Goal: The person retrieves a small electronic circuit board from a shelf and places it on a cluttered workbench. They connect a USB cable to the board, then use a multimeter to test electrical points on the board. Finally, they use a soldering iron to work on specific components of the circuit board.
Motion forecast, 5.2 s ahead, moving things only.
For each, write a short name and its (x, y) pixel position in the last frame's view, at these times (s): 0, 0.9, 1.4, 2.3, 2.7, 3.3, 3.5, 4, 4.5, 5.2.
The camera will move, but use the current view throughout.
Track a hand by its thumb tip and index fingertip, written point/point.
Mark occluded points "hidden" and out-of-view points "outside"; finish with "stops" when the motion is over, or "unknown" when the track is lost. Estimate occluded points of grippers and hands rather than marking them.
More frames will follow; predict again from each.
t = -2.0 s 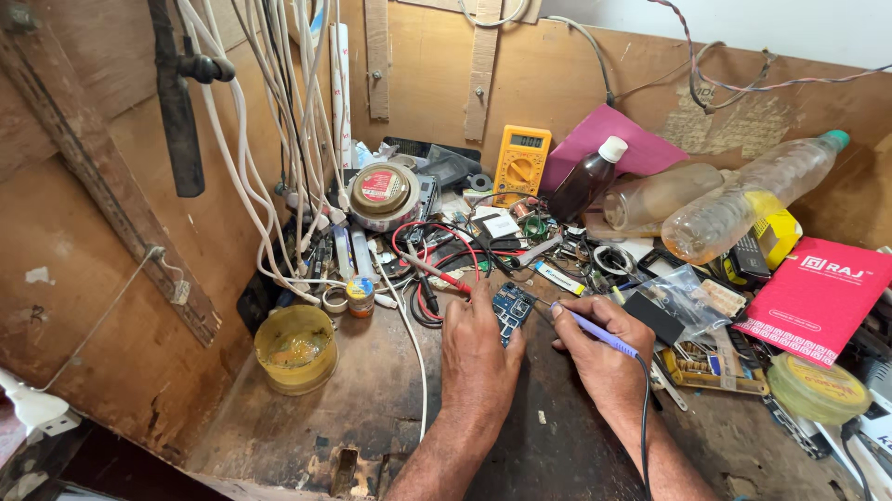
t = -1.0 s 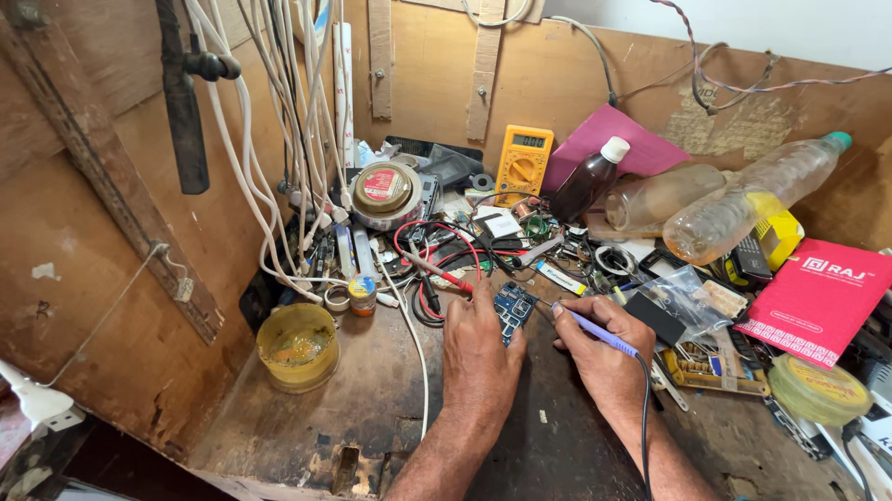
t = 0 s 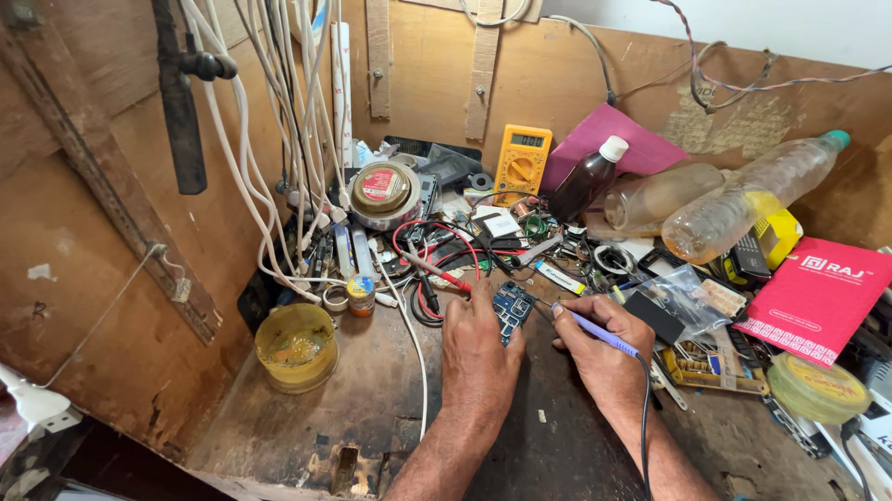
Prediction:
purple soldering iron: (595, 328) (594, 327) (595, 327) (590, 324) (590, 325) (593, 324) (594, 326) (637, 337) outside outside
small blue circuit board: (510, 310) (509, 309) (510, 309) (508, 308) (507, 309) (507, 307) (509, 308) (517, 315) (530, 318) (533, 319)
left hand: (514, 332)/(481, 278) (514, 331)/(481, 277) (513, 332)/(481, 277) (512, 330)/(479, 275) (512, 330)/(477, 276) (512, 330)/(479, 275) (515, 330)/(481, 274) (521, 335)/(487, 276) (541, 342)/(502, 271) (539, 344)/(512, 276)
right hand: (558, 309)/(559, 306) (557, 308)/(558, 304) (557, 309)/(557, 304) (555, 306)/(556, 302) (554, 307)/(555, 302) (555, 307)/(555, 302) (556, 305)/(556, 301) (596, 306)/(600, 302) outside outside

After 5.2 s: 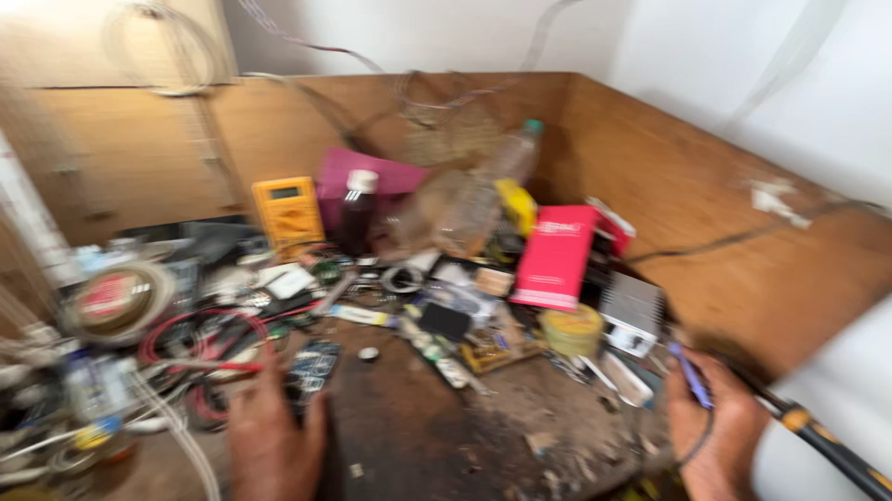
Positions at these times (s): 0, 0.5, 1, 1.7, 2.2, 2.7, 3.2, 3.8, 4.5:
purple soldering iron: (690, 373) (642, 357) (642, 357) (642, 357) (642, 357) (642, 357) (642, 357) (642, 357) hidden
small blue circuit board: (309, 372) (304, 381) (284, 392) (284, 392) (284, 392) (296, 380) (315, 367) (308, 356) (274, 330)
white USB cable: (195, 452) (195, 452) (146, 421) (166, 464) (268, 473) (372, 454) (368, 448) (370, 443) (345, 454)
left hand: (323, 394)/(267, 341) (316, 398)/(273, 366) (188, 470)/(148, 452) outside/(100, 481) outside (298, 396)/(252, 364) (302, 394)/(266, 373) (260, 321)/(273, 328) (251, 331)/(278, 310)
right hand: (678, 367)/(685, 354) (677, 363)/(687, 346) (585, 392)/(590, 359) (331, 483)/(316, 456) (268, 446)/(254, 430) (386, 339)/(365, 348) (373, 343)/(361, 349) (337, 352)/(338, 361) (343, 329)/(326, 337)

